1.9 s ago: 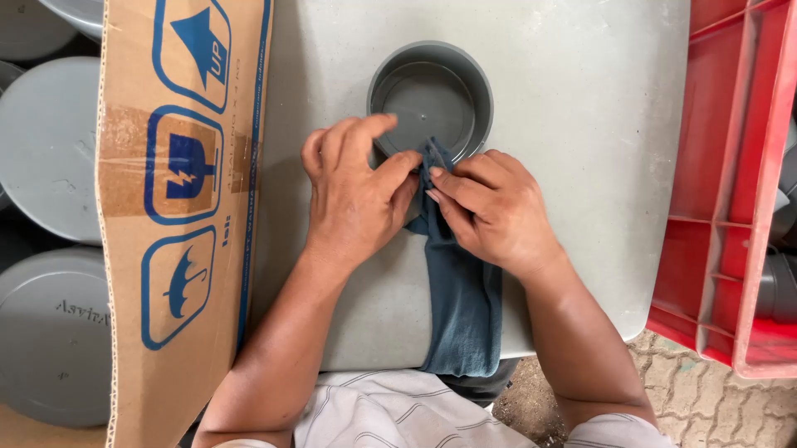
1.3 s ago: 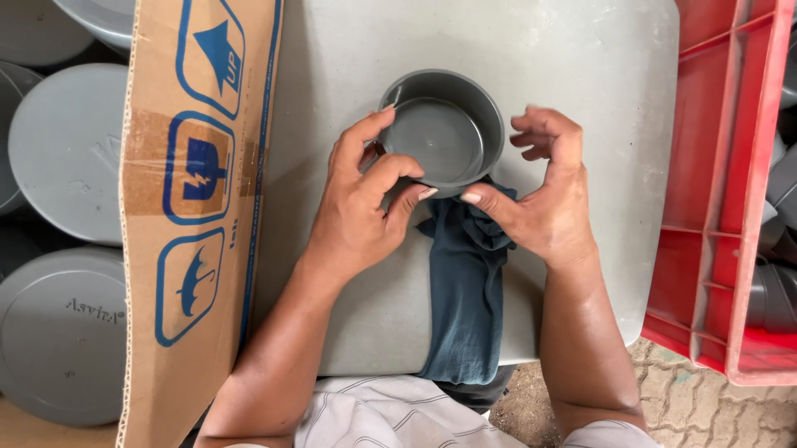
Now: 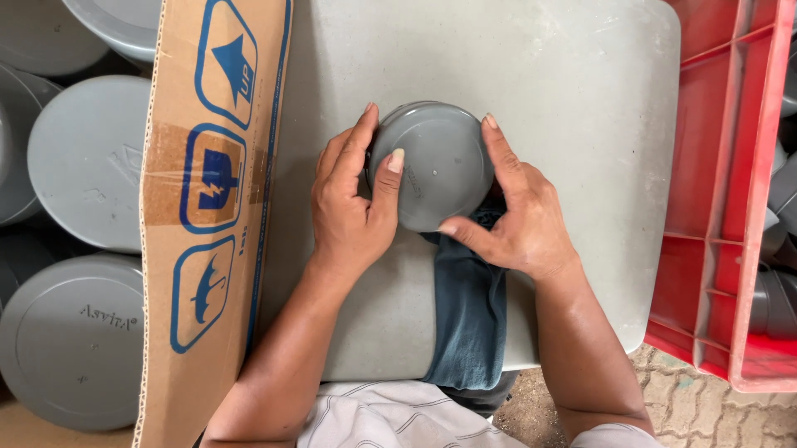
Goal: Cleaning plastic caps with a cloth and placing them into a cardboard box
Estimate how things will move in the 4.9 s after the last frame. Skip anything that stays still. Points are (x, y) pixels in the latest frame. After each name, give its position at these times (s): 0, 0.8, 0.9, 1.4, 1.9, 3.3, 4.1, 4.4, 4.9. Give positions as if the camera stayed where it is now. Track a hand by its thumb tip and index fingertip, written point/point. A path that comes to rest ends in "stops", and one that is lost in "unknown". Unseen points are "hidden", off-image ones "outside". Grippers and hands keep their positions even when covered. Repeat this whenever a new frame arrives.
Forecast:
grey plastic cap: (430, 165) (429, 174) (433, 176) (444, 251) (50, 334) outside outside outside outside
left hand: (391, 156)/(371, 108) (424, 190)/(415, 142) (429, 192)/(419, 144) (473, 398)/(397, 277) unknown
right hand: (437, 224)/(494, 119) (430, 245)/(466, 144) (436, 249)/(472, 148) (462, 348)/(509, 213) unknown

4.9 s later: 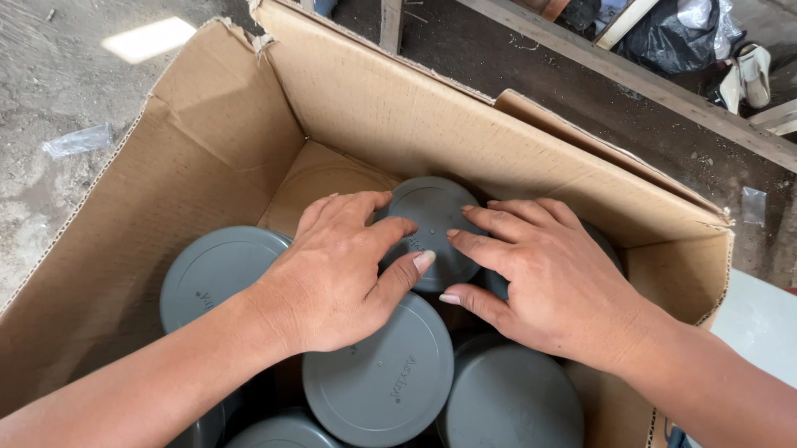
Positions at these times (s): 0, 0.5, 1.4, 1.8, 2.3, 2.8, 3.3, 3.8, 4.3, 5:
left hand: (420, 260)/(413, 235) (430, 284)/(423, 229) (618, 413)/(627, 321) outside outside outside outside outside outside outside
right hand: (449, 298)/(452, 240) (459, 301)/(461, 237) (635, 419)/(652, 374) outside outside outside outside outside outside outside

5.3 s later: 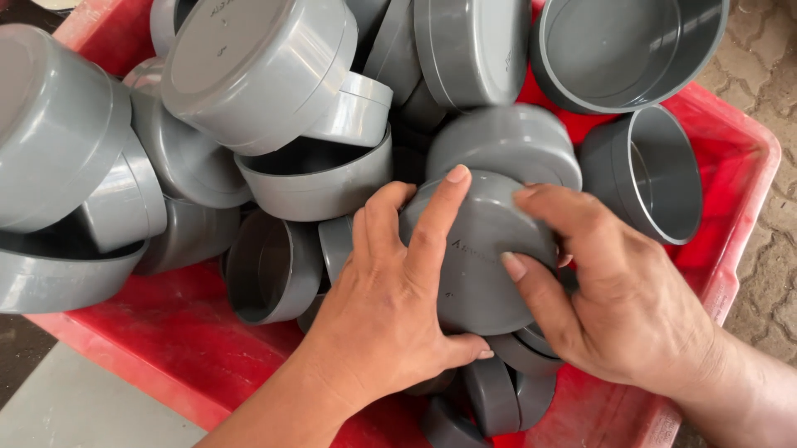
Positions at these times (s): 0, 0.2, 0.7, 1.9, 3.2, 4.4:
grey plastic cap: (479, 251) (489, 248) (491, 265) (487, 231) (487, 198) (490, 209)
left hand: (486, 363)/(455, 173) (479, 346)/(470, 187) (477, 378)/(468, 200) (483, 350)/(414, 195) (478, 324)/(424, 170) (475, 380)/(405, 171)
right hand: (517, 266)/(531, 195) (538, 257)/(558, 192) (521, 320)/(553, 180) (487, 398)/(517, 202) (469, 324)/(536, 174) (486, 360)/(571, 190)

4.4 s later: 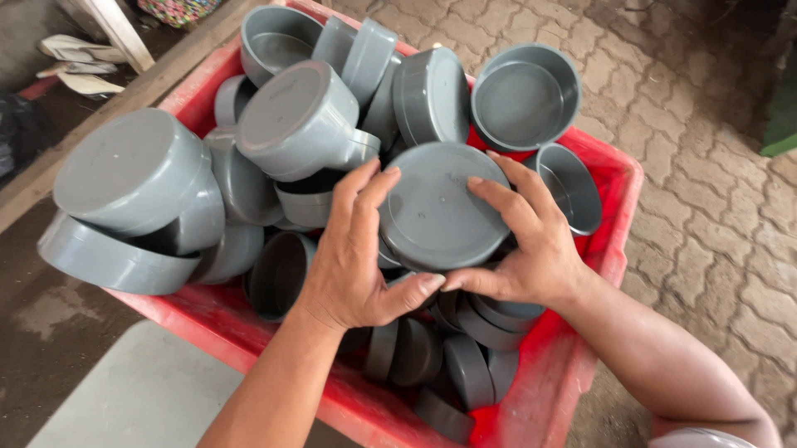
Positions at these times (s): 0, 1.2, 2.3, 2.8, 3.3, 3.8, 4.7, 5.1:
grey plastic cap: (445, 205) outside outside outside outside outside outside outside
left hand: (435, 278)/(391, 173) outside outside outside outside outside outside outside
right hand: (446, 289)/(480, 182) outside outside outside outside outside outside outside

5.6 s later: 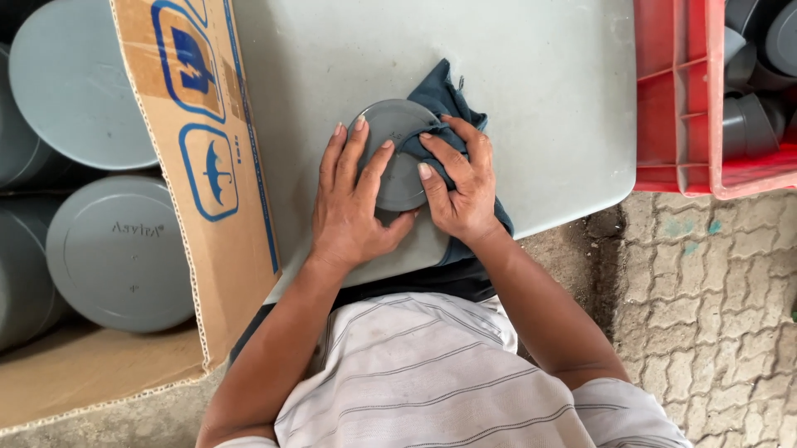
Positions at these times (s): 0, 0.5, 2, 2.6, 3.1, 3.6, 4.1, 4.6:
dark blue cloth: (452, 143) (451, 147) (453, 148) (460, 148) (468, 172) (459, 158) (459, 154) (456, 150)
grey plastic cap: (396, 154) (397, 157) (407, 169) (411, 165) (397, 159) (395, 164) (402, 170) (400, 169)
left hand: (418, 202)/(392, 143) (418, 204)/(392, 145) (415, 218)/(403, 162) (434, 217)/(404, 162) (427, 219)/(392, 154) (419, 214)/(395, 160) (416, 214)/(387, 162) (418, 219)/(395, 158)
right hand: (425, 165)/(422, 136) (424, 167)/(421, 138) (444, 149)/(444, 118) (455, 155)/(451, 132) (457, 146)/(476, 112) (425, 175)/(419, 145) (406, 205)/(402, 174) (422, 145)/(417, 114)

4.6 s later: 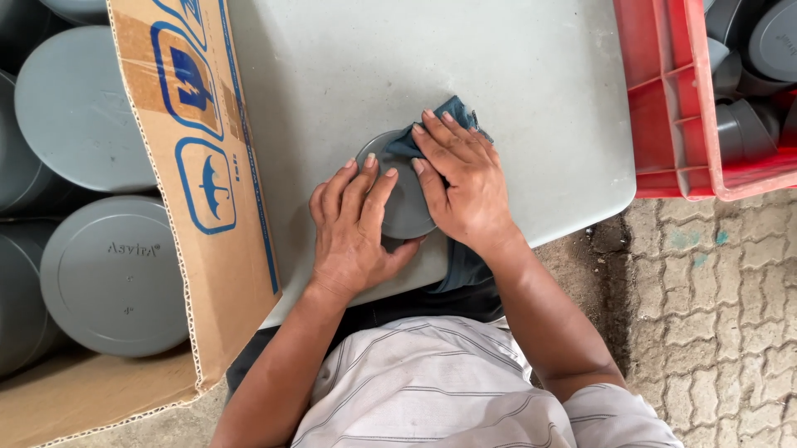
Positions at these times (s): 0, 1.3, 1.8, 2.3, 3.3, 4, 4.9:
dark blue cloth: (453, 162) (453, 151) (442, 153) (453, 166) (469, 177) (453, 181) (452, 195)
grey plastic cap: (398, 184) (413, 186) (407, 184) (412, 185) (416, 187) (400, 184) (410, 185)
left hand: (418, 233)/(393, 172) (425, 234)/(398, 184) (419, 229)/(394, 181) (418, 246)/(404, 180) (425, 238)/(403, 185) (421, 231)/(394, 184) (429, 230)/(399, 187)
right hand: (419, 159)/(413, 129) (467, 162)/(452, 159) (411, 211)/(408, 177) (434, 175)/(434, 134) (458, 177)/(462, 146) (425, 182)/(434, 149) (423, 213)/(425, 184)

